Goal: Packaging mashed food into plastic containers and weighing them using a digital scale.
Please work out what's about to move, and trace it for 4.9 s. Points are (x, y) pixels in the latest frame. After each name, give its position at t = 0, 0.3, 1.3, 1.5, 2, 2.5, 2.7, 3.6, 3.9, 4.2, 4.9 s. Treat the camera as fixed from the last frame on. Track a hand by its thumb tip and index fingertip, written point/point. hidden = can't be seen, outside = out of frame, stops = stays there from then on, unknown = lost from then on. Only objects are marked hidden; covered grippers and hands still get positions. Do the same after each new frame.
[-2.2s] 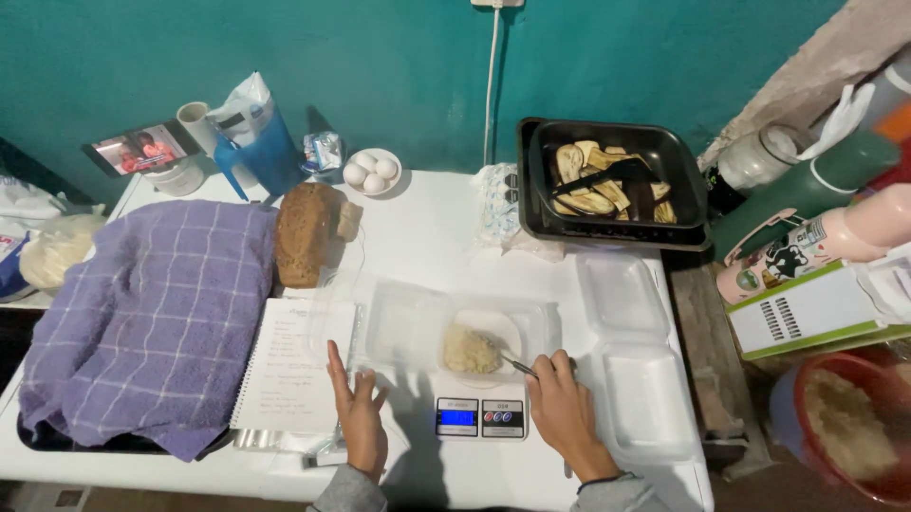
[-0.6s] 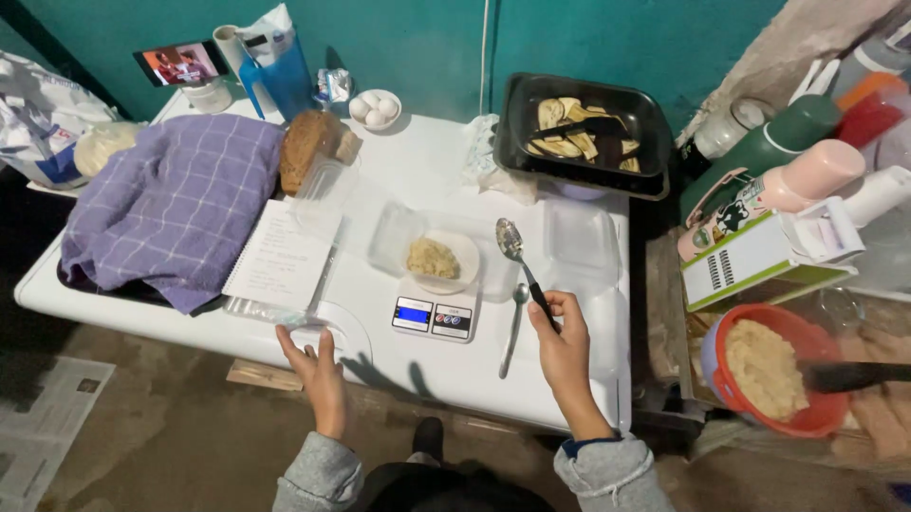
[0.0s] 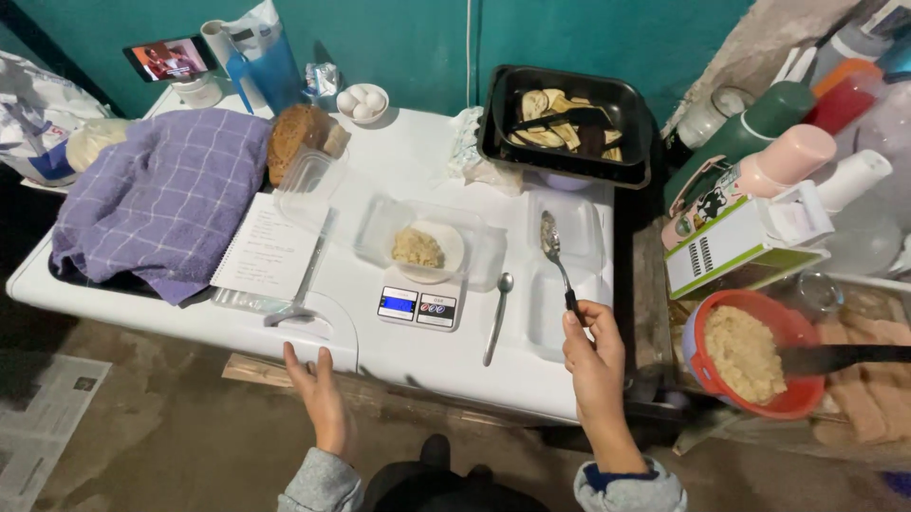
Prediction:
black-handled metal spoon: (562, 270) (643, 281) (799, 397) (786, 390) (798, 366) (548, 259) (455, 253) (434, 241) (435, 240) stops
left hand: (323, 356)/(287, 348) (325, 345)/(292, 338) (377, 334)/(346, 327) (370, 341)/(340, 334) (356, 359)/(325, 355) (355, 357)/(321, 351) (344, 347)/(311, 340) (334, 315)/(310, 307) (345, 288)/(338, 282) (390, 257)/(386, 254) (383, 260)/(386, 259)
right hand: (568, 321)/(569, 315) (644, 333)/(645, 325) (798, 407)/(811, 403) (785, 395)/(799, 388) (802, 389)/(813, 386) (568, 281)/(572, 267) (477, 263)/(476, 254) (449, 254)/(443, 244) (446, 250)/(444, 240) stops

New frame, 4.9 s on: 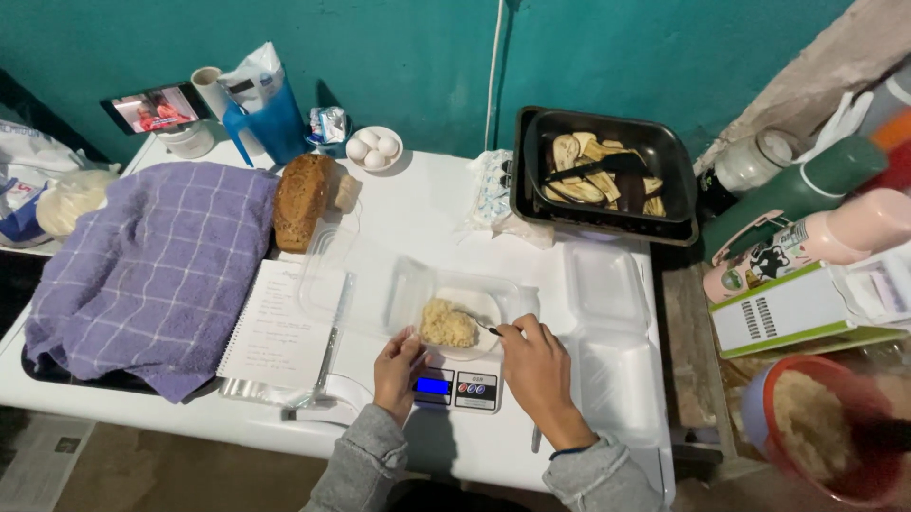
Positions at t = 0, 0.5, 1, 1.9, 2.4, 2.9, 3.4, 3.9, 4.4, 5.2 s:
black-handled metal spoon: (485, 327) (535, 340) (888, 440) (837, 449) (835, 446) (888, 475) (873, 421) (552, 348) (470, 339) (468, 339)
left hand: (414, 337)/(415, 332) (433, 373)/(429, 364) (648, 426)/(648, 408) (783, 494)/(765, 431) (781, 495)/(759, 433) (774, 508)/(752, 452) outside/(687, 497) (529, 504)/(533, 488) (418, 469)/(431, 461) (412, 448)/(426, 442)
right hand: (503, 343)/(501, 332) (565, 356)/(550, 358) outside/(900, 455) (851, 455)/(850, 450) (856, 458)/(855, 454) (908, 486)/(903, 477) outside/(906, 440) (582, 368)/(572, 357) (480, 352)/(481, 340) (480, 359)/(481, 345)

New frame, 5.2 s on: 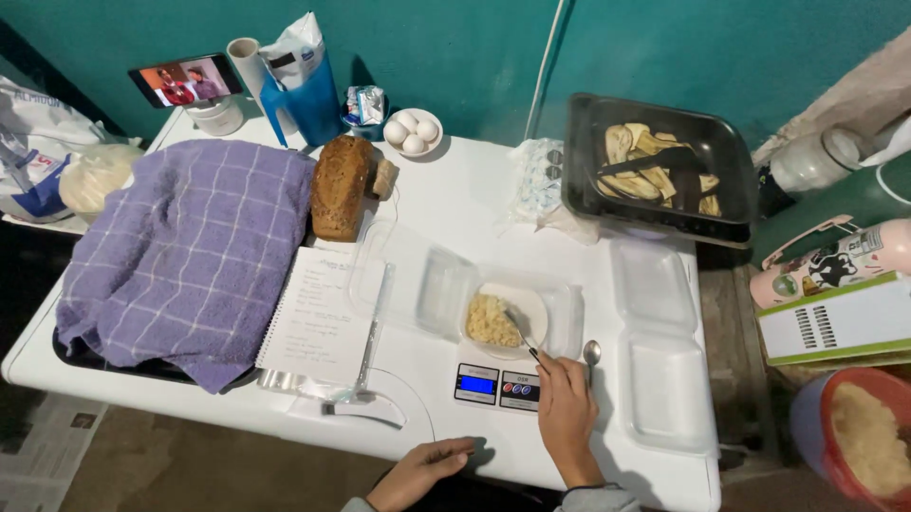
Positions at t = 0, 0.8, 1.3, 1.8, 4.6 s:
left hand: (465, 452)/(474, 444) (469, 459)/(478, 452) (466, 460)/(475, 452) (462, 457)/(472, 447) outside
right hand: (541, 367)/(542, 353) (551, 372)/(551, 352) (553, 368)/(550, 351) (563, 370)/(559, 358) unknown

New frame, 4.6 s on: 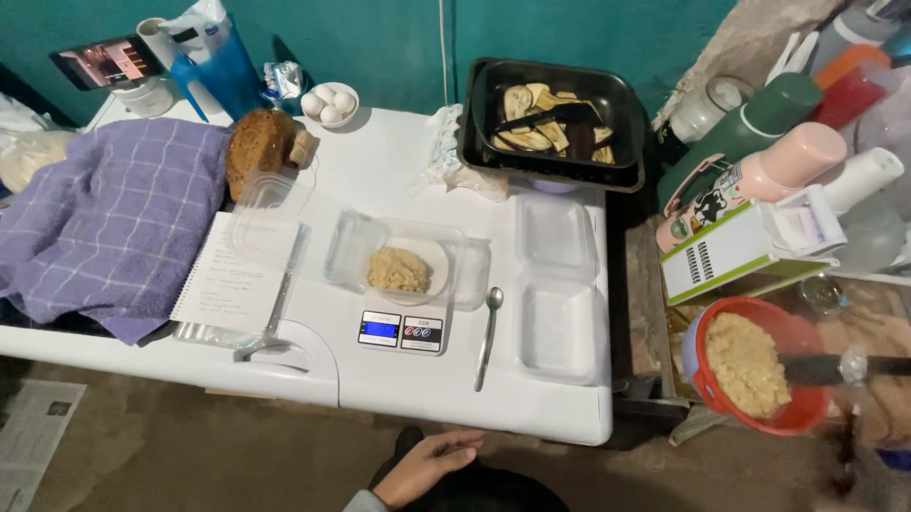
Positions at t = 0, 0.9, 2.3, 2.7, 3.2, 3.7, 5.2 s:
black-handled metal spoon: hidden (440, 272) (447, 279) (444, 263) (436, 260) (513, 256) (769, 380)
left hand: (471, 450)/(479, 437) (368, 337)/(367, 315) (351, 311)/(351, 293) (322, 331)/(328, 314) (318, 338)/(327, 324) (351, 345)/(359, 331) (402, 420)/(409, 418)

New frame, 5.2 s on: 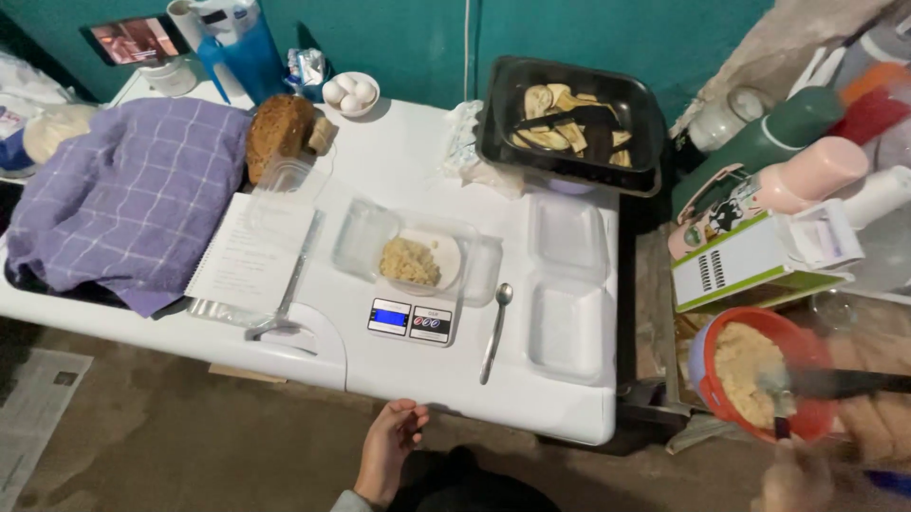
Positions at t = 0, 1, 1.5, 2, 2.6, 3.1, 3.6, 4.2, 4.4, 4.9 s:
black-handled metal spoon: (780, 412) (324, 211) (334, 206) (357, 212) (400, 204) (351, 188) (339, 198) (669, 312) (764, 408) (721, 434)
left hand: (402, 414)/(410, 413) (307, 316)/(323, 309) (334, 314)/(347, 307) (358, 303)/(372, 294) (365, 299)/(379, 288) (362, 297)/(376, 286) (360, 292)/(371, 286) (341, 319)/(355, 308) (341, 345)/(353, 335) (330, 371)/(339, 377)
right hand: (780, 443)/(784, 449) (436, 281)/(443, 272) (429, 280)/(434, 274) (443, 278)/(446, 273) (474, 264)/(476, 269) (440, 269)/(441, 259) (437, 281)/(439, 271) (725, 374)/(729, 376) (805, 443)/(810, 448) (690, 379)/(734, 371)

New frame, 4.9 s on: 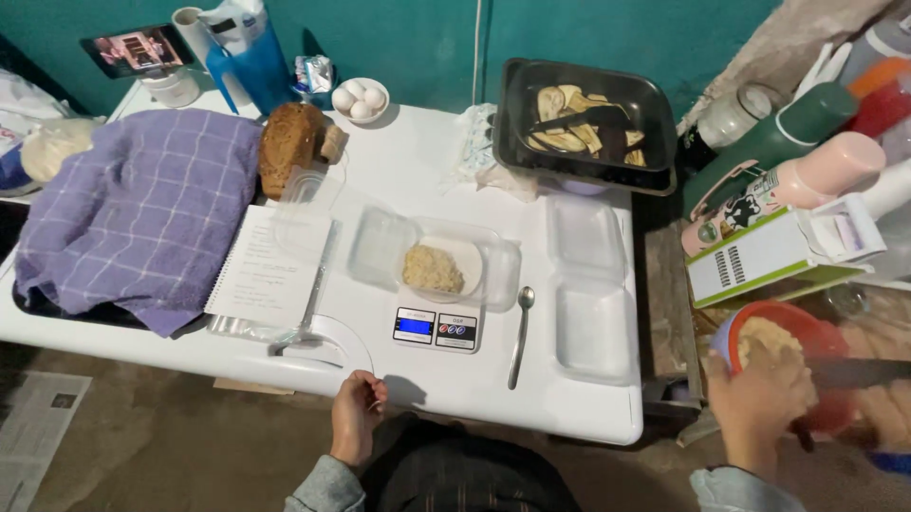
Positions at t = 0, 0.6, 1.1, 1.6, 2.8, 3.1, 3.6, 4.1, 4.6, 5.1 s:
clear hinged plastic container with mash: (428, 259) (428, 259) (437, 260) (411, 182) (416, 126) (413, 122) (419, 126) stops
left hand: (361, 377)/(372, 382) (365, 311)/(348, 297) (384, 278)/(391, 270) (354, 149)/(367, 153) (392, 76)/(389, 74) (388, 69)/(383, 63) (338, 97)/(342, 91) (364, 267)/(369, 268) (406, 324)/(399, 287) (442, 328)/(425, 286)
right hand: (717, 358)/(759, 347) (519, 282)/(517, 283) (504, 272)/(503, 268) (443, 239)/(447, 232) (399, 175)/(410, 175) (395, 171)/(407, 173) (401, 172)/(415, 175) (472, 238)/(478, 236) (451, 304)/(471, 283) (556, 346)/(569, 326)

